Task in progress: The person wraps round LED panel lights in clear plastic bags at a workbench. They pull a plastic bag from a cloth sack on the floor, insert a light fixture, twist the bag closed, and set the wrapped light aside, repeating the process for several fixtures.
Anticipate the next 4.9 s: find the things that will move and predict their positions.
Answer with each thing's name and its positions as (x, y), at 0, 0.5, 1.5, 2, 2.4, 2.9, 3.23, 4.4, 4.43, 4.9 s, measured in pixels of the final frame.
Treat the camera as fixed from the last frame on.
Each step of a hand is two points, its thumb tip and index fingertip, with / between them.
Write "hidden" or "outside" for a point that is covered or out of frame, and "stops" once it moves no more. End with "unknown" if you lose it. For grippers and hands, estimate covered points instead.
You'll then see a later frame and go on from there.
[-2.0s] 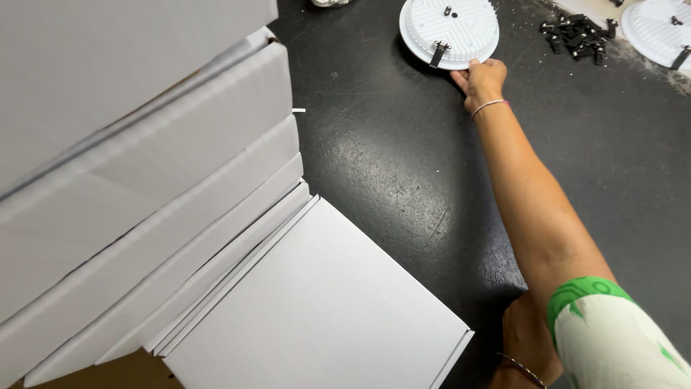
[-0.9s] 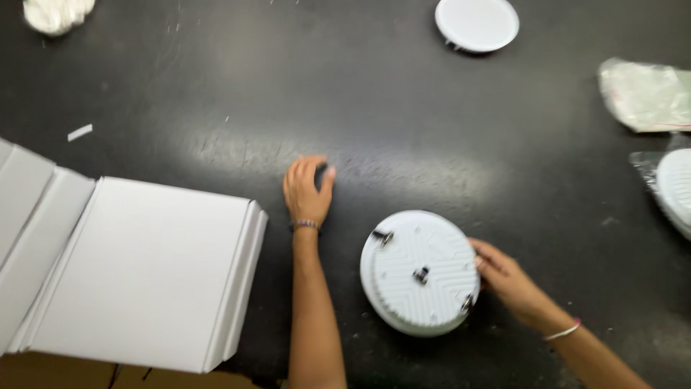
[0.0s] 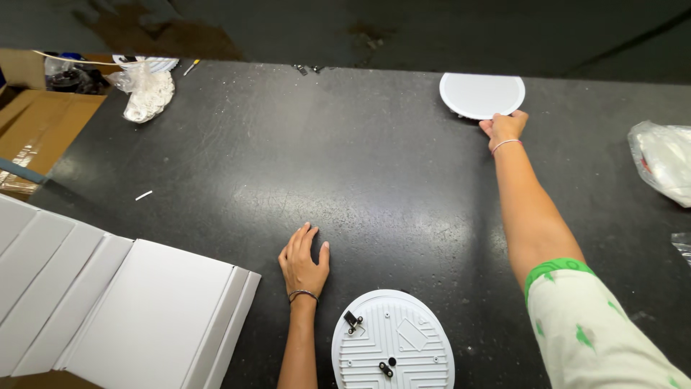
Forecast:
round white LED panel light with black clips: (392, 351) (392, 351) (424, 284) (428, 263) (454, 286) stops
round white LED panel light with black clips: (482, 93) (540, 217) (594, 294) stops
left hand: (325, 245)/(314, 229) (328, 240)/(319, 228) (393, 281)/(369, 262) (390, 259)/(371, 242) (354, 312)/(340, 292) outside outside outside outside outside
right hand: (494, 107)/(509, 100) (577, 261)/(587, 245) (492, 352)/(492, 334) (553, 330)/(540, 318) outside outside outside outside outside outside

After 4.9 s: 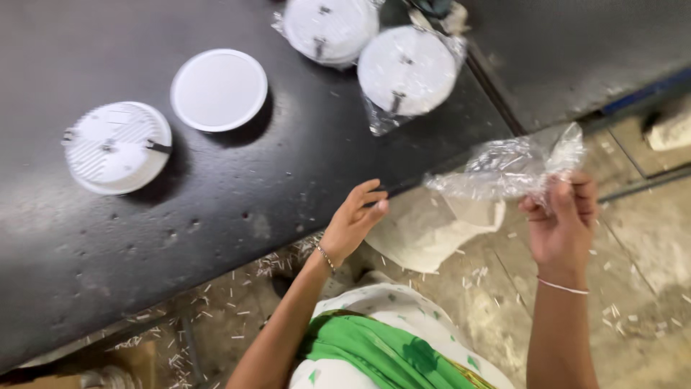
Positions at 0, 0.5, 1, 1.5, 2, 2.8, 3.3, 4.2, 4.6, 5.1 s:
round white LED panel light with black clips: (219, 90) (219, 90) (219, 90) (219, 90) (219, 90) (219, 90) (219, 90) (219, 90) (219, 90) (221, 71)
clear plastic bag: (510, 168) (208, 190) (46, 205) (39, 222) outside (74, 238) (91, 254) (107, 252) (98, 254) (105, 257)
left hand: (382, 205)/(379, 186) (182, 191)/(197, 174) outside/(9, 208) outside/(18, 248) (8, 223)/(23, 218) (99, 253)/(83, 250) (45, 310)/(45, 300) (105, 237)/(64, 229) (175, 236)/(112, 217) (163, 242)/(145, 222)
right hand: (563, 189)/(563, 188) (282, 181)/(280, 175) (135, 156)/(140, 148) (143, 149)/(149, 150) (43, 221)/(53, 207) (84, 232)/(51, 213) (105, 275)/(56, 227) (177, 260)/(150, 221) (239, 139)/(229, 115) (264, 82)/(254, 78)

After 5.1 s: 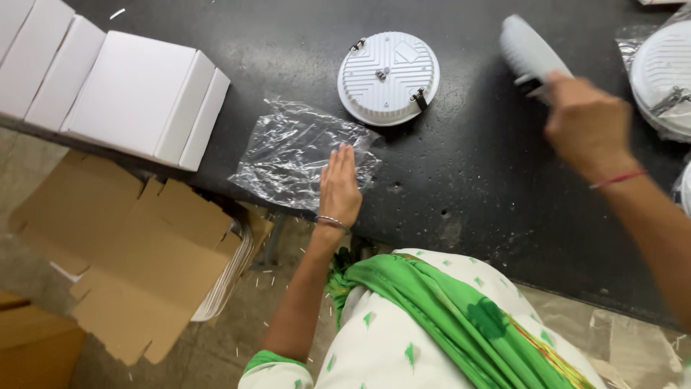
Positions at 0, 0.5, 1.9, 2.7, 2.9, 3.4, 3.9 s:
round white LED panel light with black clips: (537, 63) (504, 203) (549, 201) (516, 145) (526, 143) (566, 231) (564, 237)
clear plastic bag: (306, 155) (358, 168) (542, 170) (527, 157) (536, 148) (566, 202) (569, 223)
left hand: (349, 173)/(347, 147) (420, 175)/(407, 150) (602, 234)/(615, 211) (496, 224)/(541, 177) (531, 193)/(547, 188) (519, 157)/(532, 170) (559, 189)/(552, 172)
right hand: (564, 97)/(555, 86) (578, 218)/(564, 215) (560, 252)/(559, 219) (536, 187)/(526, 177) (552, 194)/(535, 180) (619, 184)/(584, 176) (576, 206)/(555, 186)

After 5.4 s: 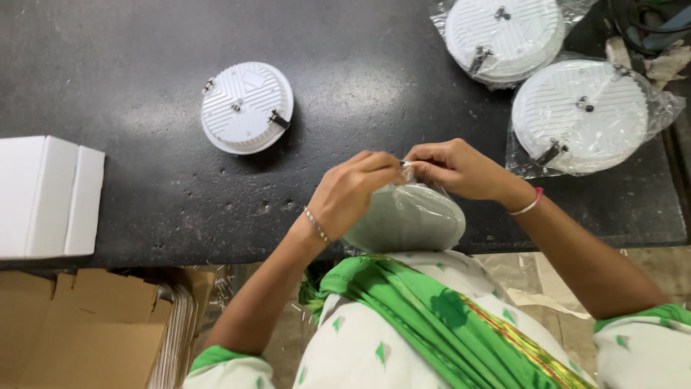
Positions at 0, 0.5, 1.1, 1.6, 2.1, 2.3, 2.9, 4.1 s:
round white LED panel light with black clips: (404, 214) (407, 215) (457, 123) (554, 52) (523, 76) stops
white cloth sack: (534, 286) (534, 286) (534, 286) (534, 286) (534, 286) (534, 286) (545, 348) (670, 387)
clear plastic bag: (404, 209) (408, 210) (454, 125) (554, 52) (523, 76) stops
left hand: (377, 184)/(401, 179) (365, 189)/(406, 171) (309, 153)/(317, 131) (326, 178)/(338, 173) (362, 211)/(374, 210) (428, 290)/(439, 289) (474, 278)/(482, 259) (541, 306)/(567, 258)
right hand: (411, 171)/(406, 176) (410, 187)/(410, 179) (531, 109)/(531, 113) (590, 93)/(585, 92) (578, 282)/(586, 279) (506, 278)/(557, 271) (457, 357)/(457, 362) (551, 309)/(556, 314)

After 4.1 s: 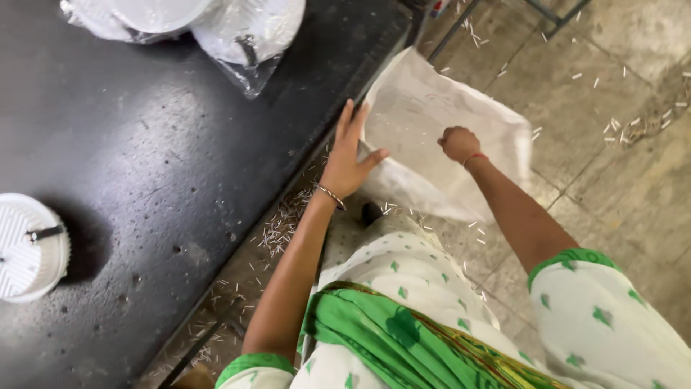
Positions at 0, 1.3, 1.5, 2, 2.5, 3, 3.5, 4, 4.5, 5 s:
round white LED panel light with black clips: (19, 247) (19, 247) (19, 247) (19, 247) (19, 247) (19, 247) (19, 247) outside (167, 237) (148, 269)
white cloth sack: (445, 135) (274, 212) stops
clear plastic bag: hidden outside outside outside (61, 339) (73, 354) (83, 344) (60, 361) (50, 359) (44, 363)
left hand: (386, 153)/(364, 103) outside outside (114, 334)/(47, 302) outside (43, 369)/(1, 388) (75, 323)/(36, 329) (105, 317)/(48, 310) (83, 313)/(65, 306) (104, 305)/(92, 295)
right hand: (433, 138)/(441, 137) outside outside outside (51, 362)/outside (144, 323)/(77, 309) (76, 234)/(34, 235) (36, 237)/outside (163, 183)/(174, 191) (158, 225)/(164, 230)

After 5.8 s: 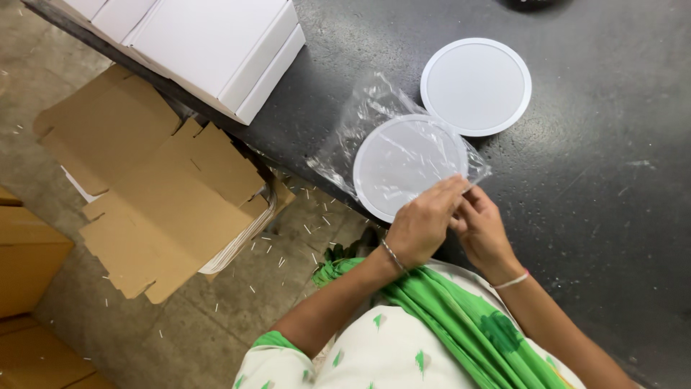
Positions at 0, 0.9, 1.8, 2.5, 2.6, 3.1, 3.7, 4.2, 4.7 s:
round white LED panel light with black clips: (410, 169) (367, 153) (518, 241) (540, 266) (539, 266) (559, 270) (542, 262) (538, 261) (541, 266)
clear plastic bag: (394, 146) (383, 154) (546, 220) (556, 259) (555, 260) (567, 258) (552, 249) (547, 247) (553, 257)
left hand: (453, 204)/(462, 181) (418, 155)/(421, 144) (511, 174)/(501, 175) (569, 211)/(589, 197) (563, 204)/(586, 199) (585, 286)/(610, 235) (551, 280)/(577, 266) (528, 294)/(589, 283) (586, 234)/(591, 208)
right hand: (457, 196)/(451, 187) (421, 163)/(413, 153) (566, 214)/(542, 207) (559, 247)/(548, 225) (557, 246)/(549, 231) (554, 235)/(549, 221) (554, 226)/(544, 213) (559, 220)/(546, 211) (557, 223)/(549, 228)

